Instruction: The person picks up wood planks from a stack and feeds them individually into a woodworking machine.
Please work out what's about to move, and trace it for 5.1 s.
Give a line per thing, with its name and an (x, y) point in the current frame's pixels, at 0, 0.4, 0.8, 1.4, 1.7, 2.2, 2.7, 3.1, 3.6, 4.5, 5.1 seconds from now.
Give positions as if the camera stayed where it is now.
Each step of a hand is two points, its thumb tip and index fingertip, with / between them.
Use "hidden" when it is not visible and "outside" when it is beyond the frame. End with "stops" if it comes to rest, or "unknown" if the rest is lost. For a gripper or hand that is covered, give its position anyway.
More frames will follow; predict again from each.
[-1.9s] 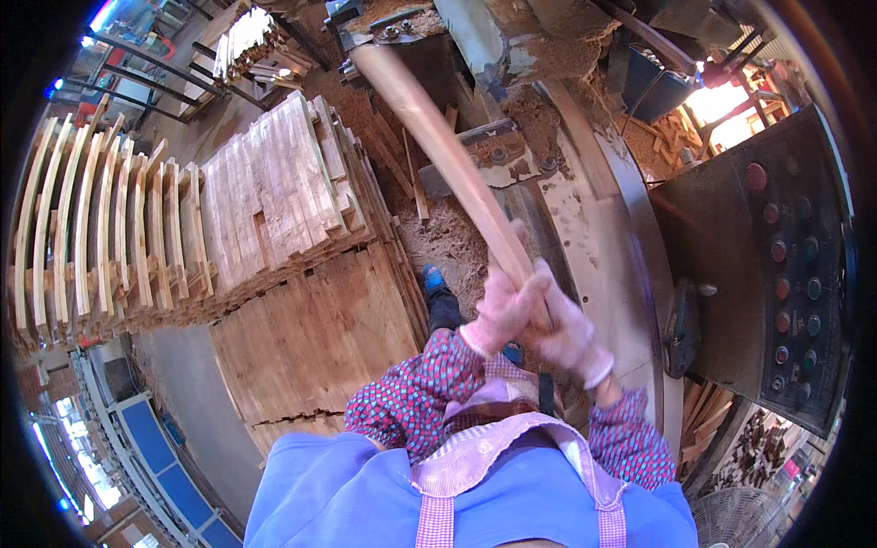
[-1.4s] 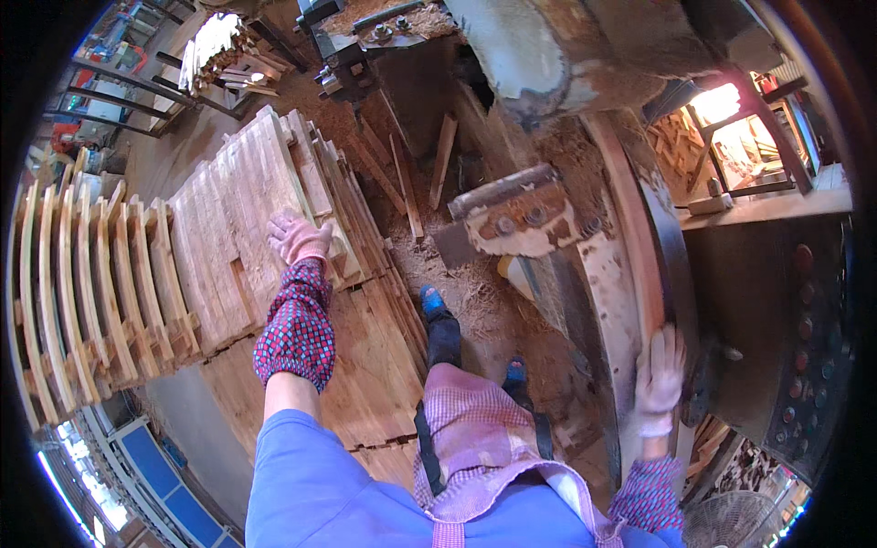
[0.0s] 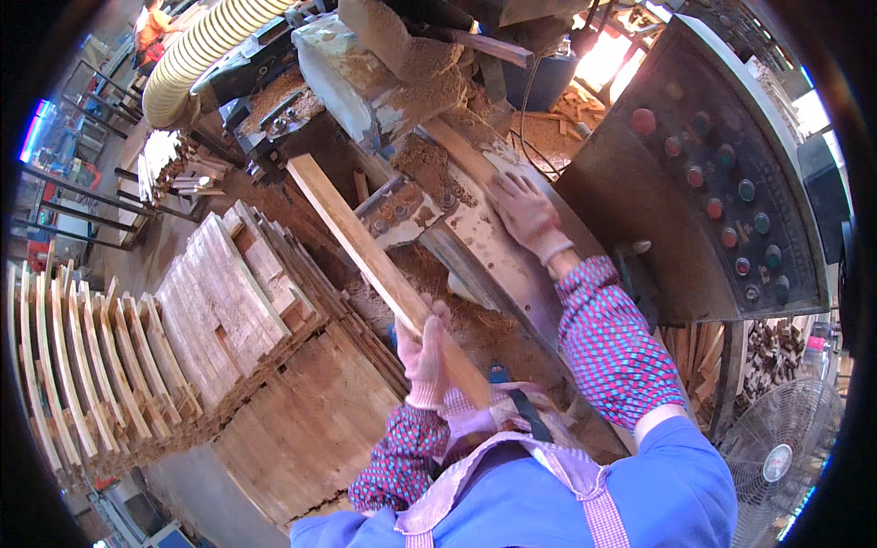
wood plank: (386, 277) (425, 258) (472, 185) (435, 145) (435, 145) hidden hidden hidden hidden hidden hidden
wood plank: (251, 277) (251, 277) (236, 272) (284, 307) (426, 279) (488, 177) (448, 140) hidden hidden hidden hidden
wood plank: (240, 284) (240, 284) (227, 278) (271, 309) (383, 294) (396, 284) (490, 256) (485, 180) (455, 154) hidden hidden
wood plank: hidden hidden hidden hidden (239, 284) (239, 284) (239, 284) (230, 274) (297, 314) (476, 167) (440, 127)
wood plank: hidden hidden hidden hidden (228, 291) (228, 291) (228, 291) (220, 279) (284, 313) (418, 275) (534, 249)
left hand: (434, 321)/(416, 299) (464, 334)/(434, 295) (276, 304)/(237, 303) (297, 321)/(288, 303) (446, 339)/(432, 320) (442, 317)/(435, 307) (424, 322)/(392, 292) (263, 306)/(225, 303) (295, 316)/(296, 307) (460, 310)/(439, 289) (293, 315)/(256, 312)
right hand: (501, 206)/(495, 184) (506, 374)/(516, 313) (555, 257)/(552, 231) (419, 307)/(408, 273) (504, 397)/(512, 345) (523, 230)/(525, 204) (561, 373)/(565, 340) (546, 246)/(540, 219) (411, 300)/(406, 264) (508, 217)/(504, 189) (582, 351)/(591, 322)

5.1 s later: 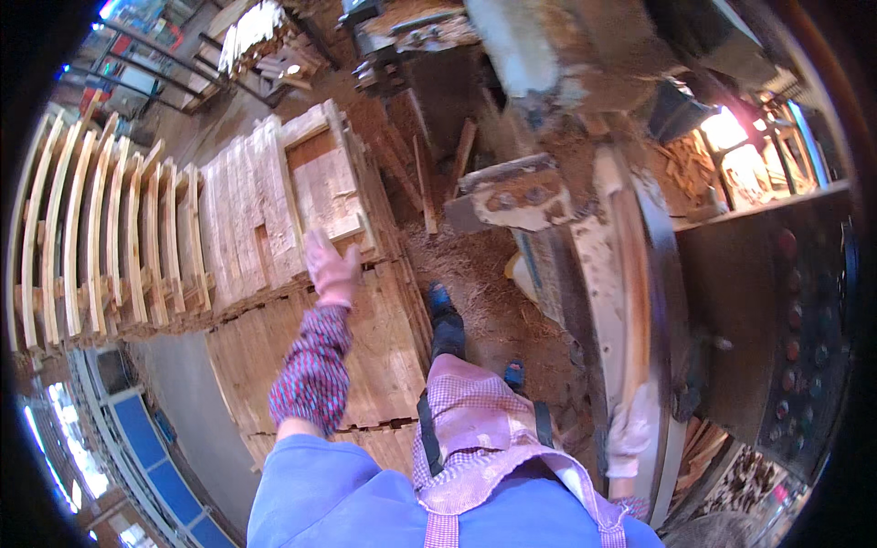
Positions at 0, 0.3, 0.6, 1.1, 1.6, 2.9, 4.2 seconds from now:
wood plank: (634, 295) (631, 198) (612, 175) hidden hidden hidden hidden
wood plank: (285, 192) (287, 181) (308, 211) (597, 324) (642, 205) hidden hidden
wood plank: (271, 196) (275, 184) (298, 216) (521, 295) (539, 272) (608, 166) hidden
wood plank: hidden hidden hidden (298, 245) (298, 245) (288, 223) (629, 199)
wood plank: hidden hidden hidden (278, 248) (278, 248) (281, 228) (554, 254)
left hand: (356, 245)/(315, 227) (309, 223)/(272, 207) (325, 234)/(317, 225) (533, 343)/(518, 303) (556, 346)/(537, 299) (313, 237)/(309, 232) (573, 328)/(564, 295)
right hand: (623, 408)/(644, 386) (645, 252)/(652, 225) (580, 234)/(585, 206) (576, 437)/(604, 402) (635, 258)/(642, 233) (589, 240)/(598, 205) (576, 379)/(593, 327)

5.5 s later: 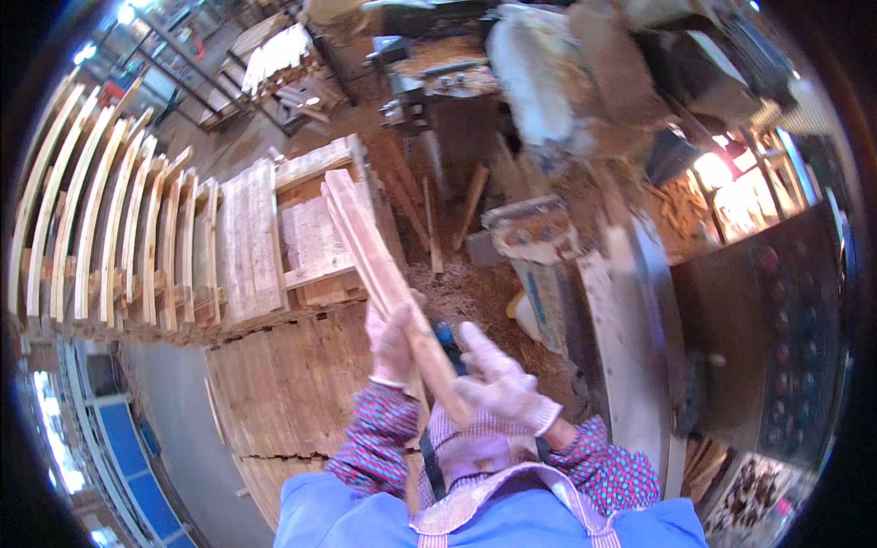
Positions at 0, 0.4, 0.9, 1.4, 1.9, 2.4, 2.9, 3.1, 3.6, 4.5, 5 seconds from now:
wood plank: (395, 290) (636, 373) (619, 217) (599, 174) hidden hidden hidden hidden hidden hidden hidden
wood plank: (381, 295) (574, 346) (567, 319) (639, 395) (619, 217) hidden hidden hidden hidden hidden hidden
wood plank: hidden (278, 244) (278, 244) (278, 244) (268, 228) (363, 261) (644, 355) (626, 257) (621, 213) hidden hidden
wood plank: hidden (264, 247) (264, 247) (264, 247) (257, 229) (359, 253) (601, 366) (572, 351) (604, 307) (611, 207) hidden
wood plank: hidden hidden hidden hidden (259, 243) (259, 243) (259, 243) (259, 243) (259, 243) (255, 232) (404, 266)
wood plank: hidden hidden hidden hidden (244, 246) (244, 246) (244, 246) (244, 246) (244, 246) (243, 236) (389, 272)
left hand: (401, 304)/(395, 286) (518, 353)/(519, 327) (527, 357)/(524, 330) (479, 357)/(476, 331) (286, 269)/(255, 255) (372, 306)/(371, 284) (542, 369)/(539, 348) (527, 368)/(520, 348) (560, 373)/(557, 334) (265, 278)/(242, 264) (440, 341)/(439, 314)
right hand: (462, 380)/(471, 333) (611, 452)/(631, 424) (619, 268)/(622, 243) (615, 458)/(643, 438) (640, 261)/(654, 239) (522, 324)/(529, 287) (615, 436)/(639, 408) (628, 339)/(640, 312) (558, 413)/(584, 354) (629, 235)/(631, 209) (461, 394)/(480, 334)

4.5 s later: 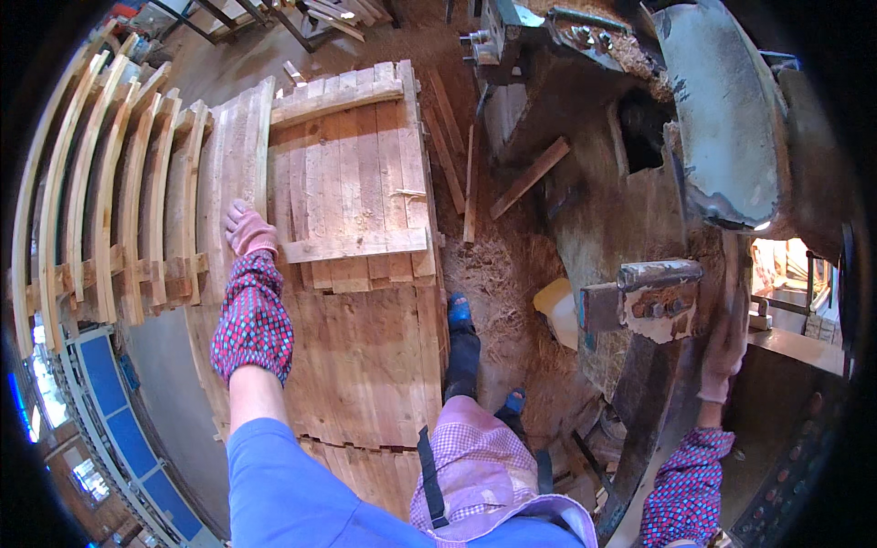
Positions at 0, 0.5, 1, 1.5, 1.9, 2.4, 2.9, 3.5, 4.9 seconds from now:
wood plank: (255, 167) (531, 354) (704, 376) (733, 323) hidden hidden hidden hidden hidden
wood plank: (238, 171) (518, 380) (637, 418) (679, 370) (691, 400) (729, 304) (746, 277) hidden hidden
wood plank: (222, 178) (222, 178) (222, 178) (222, 178) (222, 178) (241, 172) (457, 345) (709, 396) hidden
wood plank: (210, 185) (210, 185) (210, 185) (210, 185) (210, 185) (225, 176) (435, 354) (635, 464) (730, 311)
wood plank: hidden hidden hidden hidden hidden (221, 195) (221, 195) (221, 195) (236, 173)
wood plank: hidden hidden hidden hidden hidden hidden (204, 219) (204, 219) (220, 179)
left hand: (262, 228)/(234, 207) (524, 426)/(522, 376) (607, 442)/(606, 408) (636, 433)/(637, 396) (402, 296)/(362, 265) (251, 227)/(226, 209) (451, 390)/(443, 341) (592, 454)/(595, 436) (249, 231)/(219, 214)
right hand: (726, 319)/(739, 294) (524, 474)/(565, 411) (655, 458)/(679, 442) (625, 464)/(659, 422) (638, 486)/(659, 473) (721, 355)/(732, 330) (510, 456)/(536, 400) (643, 461)/(669, 445) (722, 353)/(734, 328)

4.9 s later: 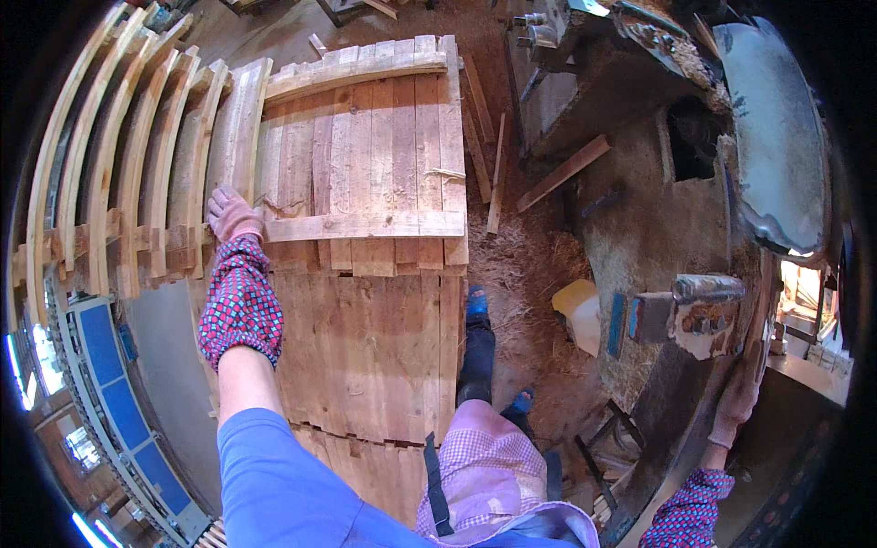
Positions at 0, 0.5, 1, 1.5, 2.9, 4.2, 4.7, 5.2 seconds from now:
wood plank: (248, 144) (434, 334) (702, 453) (762, 372) hidden hidden hidden hidden
wood plank: (230, 148) (450, 498) (739, 533) (750, 503) (724, 399) hidden hidden hidden
wood plank: hidden (233, 173) (233, 173) (233, 173) (248, 158) (750, 353) (767, 310) hidden
wood plank: hidden (210, 186) (210, 186) (210, 186) (238, 153) (715, 524) (713, 464) (753, 340)
wood plank: (363, 225) (363, 225) (363, 225) (363, 225) (363, 225) (363, 225) (363, 225) (336, 218)
wood plank: hidden hidden hidden hidden hidden (342, 249) (342, 249) (336, 229)
left hand: (258, 208)/(227, 188) (455, 388)/(453, 343) (644, 482)/(646, 450) (651, 460)/(654, 423) (261, 207)/(262, 201) (634, 464)/(633, 443) (637, 464)/(642, 413) (370, 201)/(354, 221)
right hand: (743, 370)/(757, 346) (555, 460)/(575, 411) (635, 510)/(661, 500) (689, 442)/(712, 404) (684, 474)/(706, 459) (709, 393)/(726, 373) (631, 503)/(665, 478) (717, 401)/(734, 380)

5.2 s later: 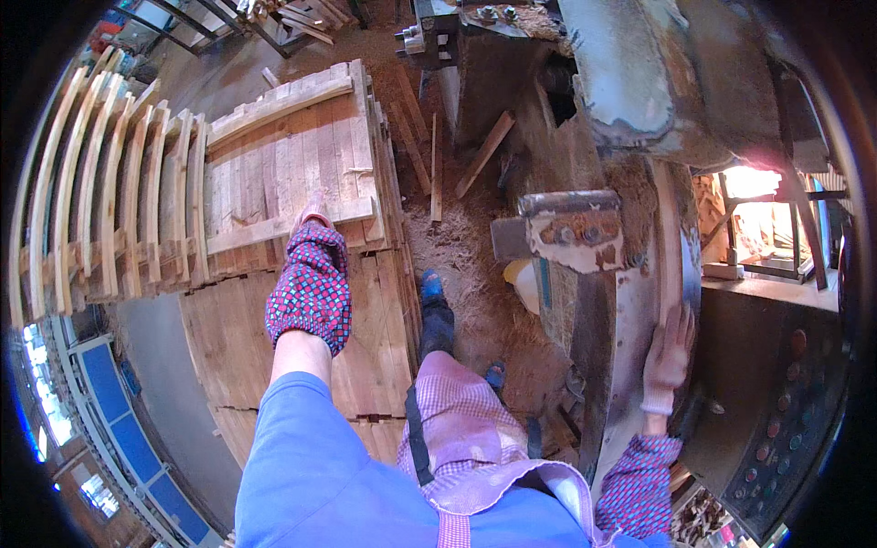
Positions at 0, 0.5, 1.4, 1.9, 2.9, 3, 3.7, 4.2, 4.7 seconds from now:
wood plank: (290, 225) (360, 301) (653, 231) (646, 169) hidden hidden hidden hidden hidden
wood plank: (290, 233) (351, 326) (570, 314) (645, 367) (666, 186) hidden hidden hidden hidden
wood plank: hidden hidden hidden hidden (310, 215) (344, 254) (666, 266) (674, 217) hidden
wood plank: hidden hidden hidden hidden (299, 222) (329, 259) (548, 342) (611, 334) (661, 262)
left hand: (315, 206)/(306, 225) (396, 338)/(401, 313) (572, 394)/(559, 331) (388, 194)/(376, 190) (315, 250)/(324, 231) (375, 325)/(378, 277) (548, 442)/(550, 382) (528, 360)/(520, 299) (363, 190)/(330, 169)
right hand: (658, 329)/(672, 304) (528, 370)/(536, 321) (639, 328)/(658, 296) (602, 461)/(625, 447) (527, 332)/(535, 295) (479, 381)/(488, 324) (646, 338)/(661, 316) (577, 457)/(612, 429) (646, 351)/(665, 328)

